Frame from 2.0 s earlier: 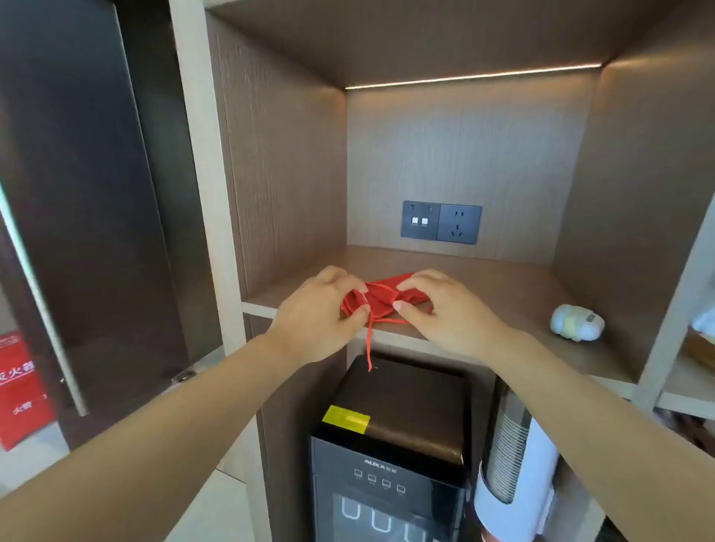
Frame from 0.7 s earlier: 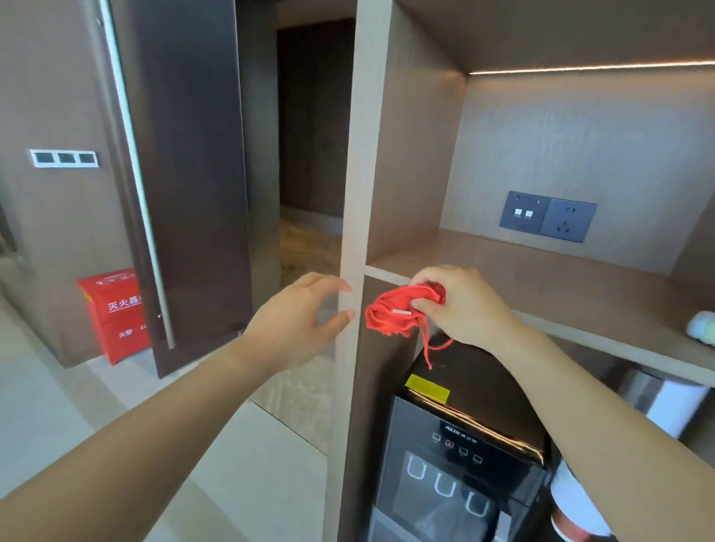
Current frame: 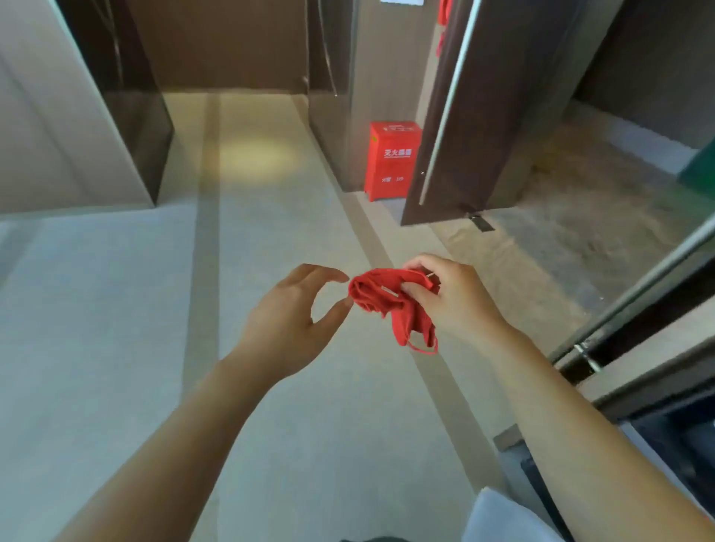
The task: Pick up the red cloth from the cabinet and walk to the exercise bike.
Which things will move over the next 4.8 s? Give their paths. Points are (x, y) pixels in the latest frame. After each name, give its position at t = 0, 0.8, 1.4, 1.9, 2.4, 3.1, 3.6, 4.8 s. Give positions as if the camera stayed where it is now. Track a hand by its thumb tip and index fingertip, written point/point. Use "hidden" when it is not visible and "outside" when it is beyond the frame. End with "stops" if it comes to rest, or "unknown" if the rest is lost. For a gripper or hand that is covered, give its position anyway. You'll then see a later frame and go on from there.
red cloth: (395, 300) (0, 294) outside outside outside outside outside hidden
left hand: (354, 299)/(351, 277) outside outside outside outside outside outside unknown
right hand: (405, 285)/(399, 283) (6, 284)/(3, 283) outside outside outside outside outside unknown

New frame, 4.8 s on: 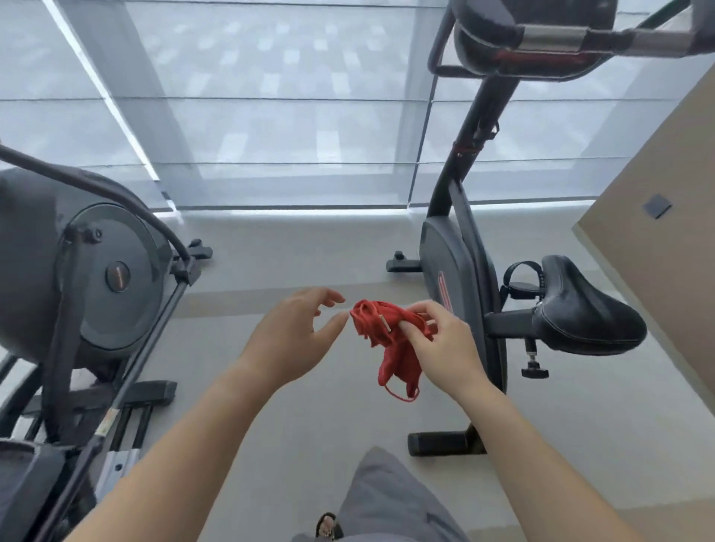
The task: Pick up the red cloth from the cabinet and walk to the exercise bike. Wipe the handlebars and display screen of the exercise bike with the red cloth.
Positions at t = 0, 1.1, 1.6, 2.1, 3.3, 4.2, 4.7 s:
red cloth: (394, 336) (383, 98) (369, 73) (397, 46) outside outside outside
left hand: (345, 312)/(345, 300) (361, 86)/(364, 85) (358, 51)/(363, 52) (399, 22)/(407, 24) outside outside outside
right hand: (399, 318)/(399, 320) (389, 90)/(388, 88) (377, 69)/(377, 65) (407, 41)/(406, 38) outside outside outside

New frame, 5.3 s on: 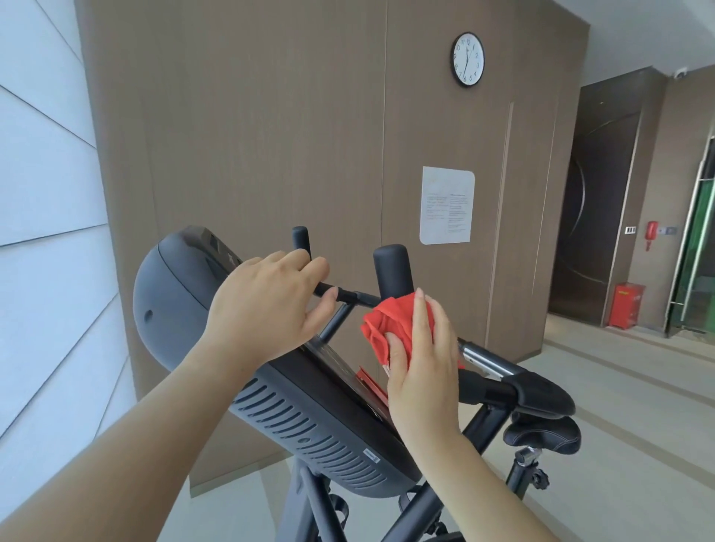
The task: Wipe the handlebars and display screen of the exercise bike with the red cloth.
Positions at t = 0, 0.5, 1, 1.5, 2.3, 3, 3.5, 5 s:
red cloth: (395, 329) (389, 324) (382, 294) (387, 311) (382, 288) (391, 324) (381, 281) (414, 365)
left hand: (337, 281)/(316, 281) (336, 283)/(316, 285) (335, 285)/(310, 291) (338, 286)/(312, 291) (329, 276)/(309, 281) (308, 255)/(303, 240) (309, 261)/(299, 252) (310, 263)/(301, 256)
right hand: (394, 330)/(418, 288) (385, 323)/(387, 279) (379, 290)/(415, 237) (378, 313)/(401, 259) (378, 285)/(401, 230) (393, 313)/(418, 268) (372, 293)/(388, 241) (415, 368)/(428, 329)

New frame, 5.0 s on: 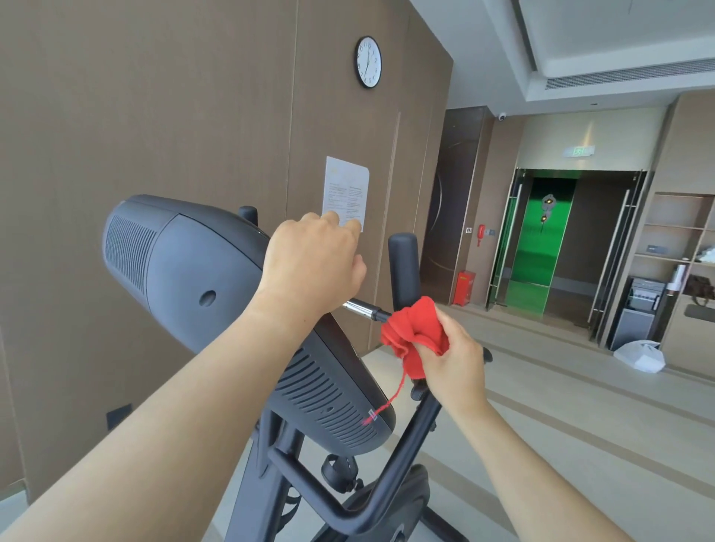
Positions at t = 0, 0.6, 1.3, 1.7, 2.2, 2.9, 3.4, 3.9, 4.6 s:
red cloth: (413, 333) (432, 346) (437, 350) (431, 355) (433, 357) (423, 353) (440, 357) (493, 355) (465, 360)
left hand: (354, 246)/(339, 239) (351, 243)/(331, 234) (385, 291)/(359, 283) (382, 292)/(355, 288) (384, 291)/(352, 289) (379, 290)/(351, 291) (386, 285)/(356, 288) (493, 313)/(480, 298) (472, 333)/(444, 342)
right hand: (415, 335)/(424, 303) (443, 350)/(425, 320) (442, 358)/(420, 314) (424, 344)/(409, 307) (429, 350)/(414, 320) (423, 344)/(411, 315) (442, 346)/(426, 319) (482, 347)/(468, 326) (479, 339)/(452, 327)

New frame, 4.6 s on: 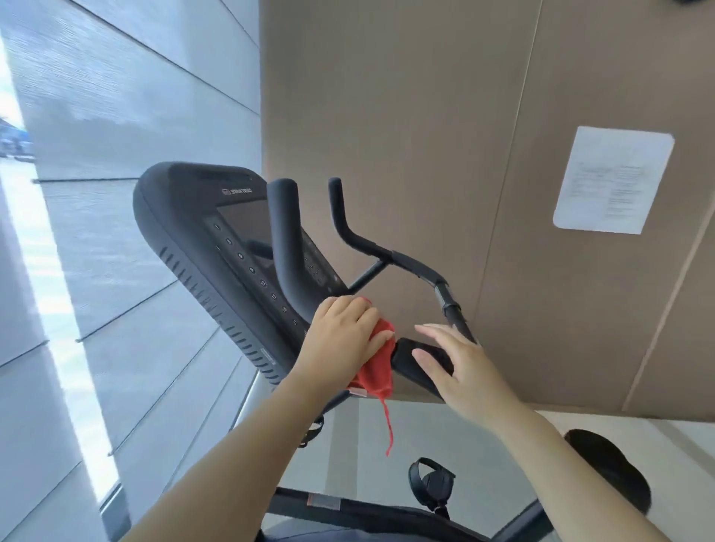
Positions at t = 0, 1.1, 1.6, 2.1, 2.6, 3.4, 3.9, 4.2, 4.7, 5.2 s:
red cloth: (374, 360) (367, 325) (301, 267) (303, 250) (306, 267) (356, 335) (364, 357) (372, 325) (380, 326) (433, 362)
left hand: (391, 330)/(371, 331) (362, 297)/(364, 288) (277, 218)/(280, 226) (297, 222)/(266, 192) (300, 239)/(267, 208) (354, 305)/(310, 286) (348, 325)/(314, 310) (361, 307)/(344, 271) (408, 314)/(390, 321) (451, 334)/(433, 338)
right hand: (416, 347)/(412, 324) (419, 336)/(406, 318) (400, 314)/(381, 297) (401, 318)/(384, 302) (408, 328)/(384, 314) (413, 325)/(394, 312) (442, 334)/(420, 321) (457, 326)/(435, 315) (454, 344)/(438, 356) (485, 327)/(462, 325)

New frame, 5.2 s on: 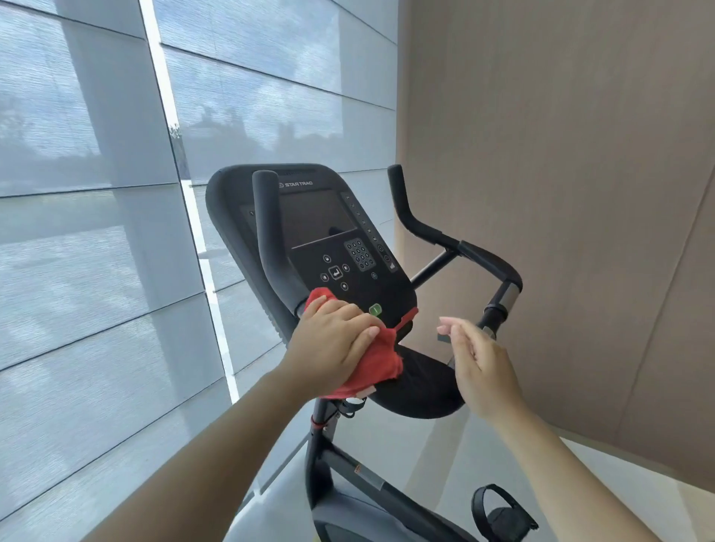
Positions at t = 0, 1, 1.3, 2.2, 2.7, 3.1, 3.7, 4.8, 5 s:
red cloth: (360, 349) (362, 350) (363, 347) (373, 349) (367, 342) (379, 351) (399, 363) (419, 368) (410, 359)
left hand: (375, 323)/(383, 327) (376, 332)/(384, 334) (381, 320)/(377, 335) (391, 332)/(367, 317) (381, 329)/(354, 310) (393, 345)/(378, 324) (419, 355)/(412, 342) (441, 343)/(418, 355) (435, 337)/(410, 349)
right hand: (457, 329)/(435, 322) (443, 353)/(425, 367) (457, 335)/(449, 367) (467, 341)/(453, 366) (462, 342)/(457, 367) (461, 341)/(459, 367) (467, 318)/(467, 345) (462, 325)/(462, 341) (463, 323)/(466, 343)

